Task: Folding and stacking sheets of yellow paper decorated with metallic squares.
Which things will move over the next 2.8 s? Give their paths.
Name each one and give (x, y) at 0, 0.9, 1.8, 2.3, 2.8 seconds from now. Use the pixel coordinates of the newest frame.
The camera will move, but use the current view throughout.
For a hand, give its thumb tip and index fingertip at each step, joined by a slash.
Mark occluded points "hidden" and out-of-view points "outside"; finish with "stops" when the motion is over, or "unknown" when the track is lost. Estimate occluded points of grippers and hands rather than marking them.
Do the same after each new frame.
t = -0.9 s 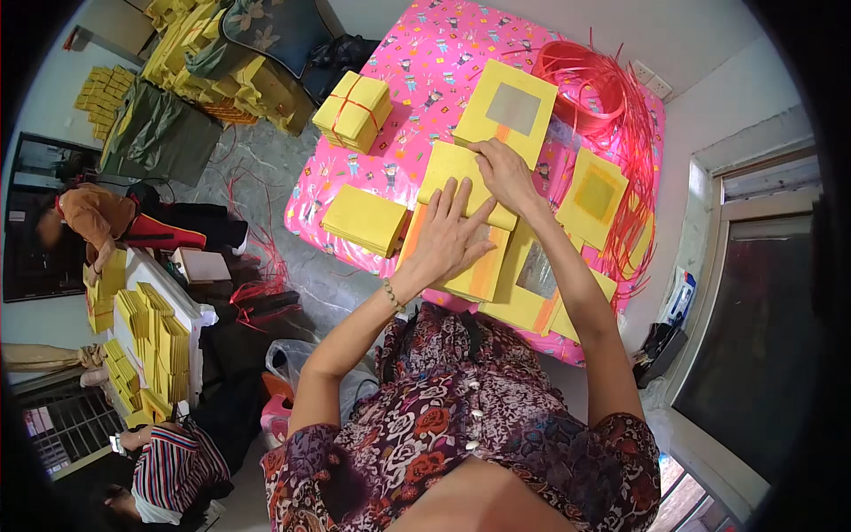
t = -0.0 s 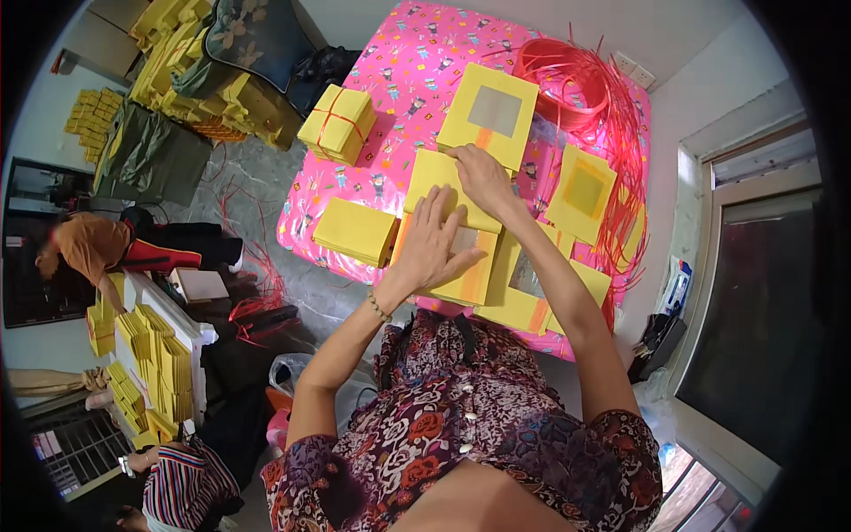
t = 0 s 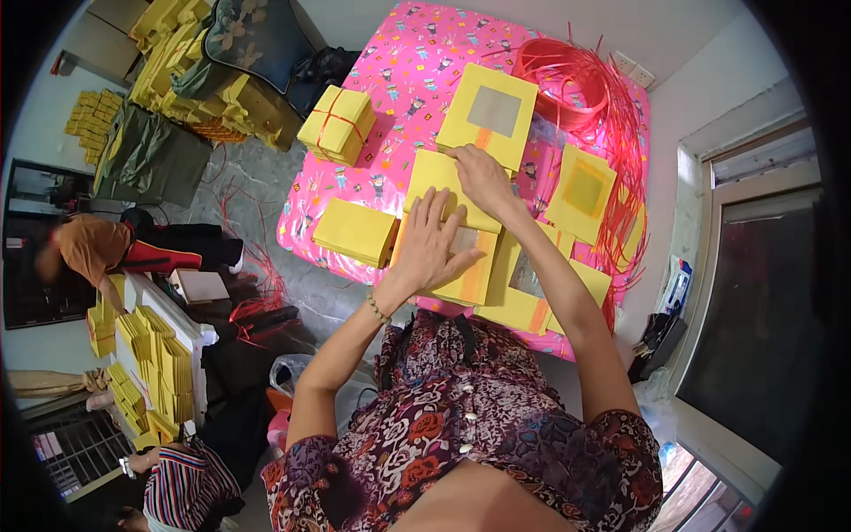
right hand: (460, 164)/(453, 154) (465, 176)/(459, 158) (476, 262)/(465, 225) (477, 260)/(465, 224) (494, 253)/(482, 225)

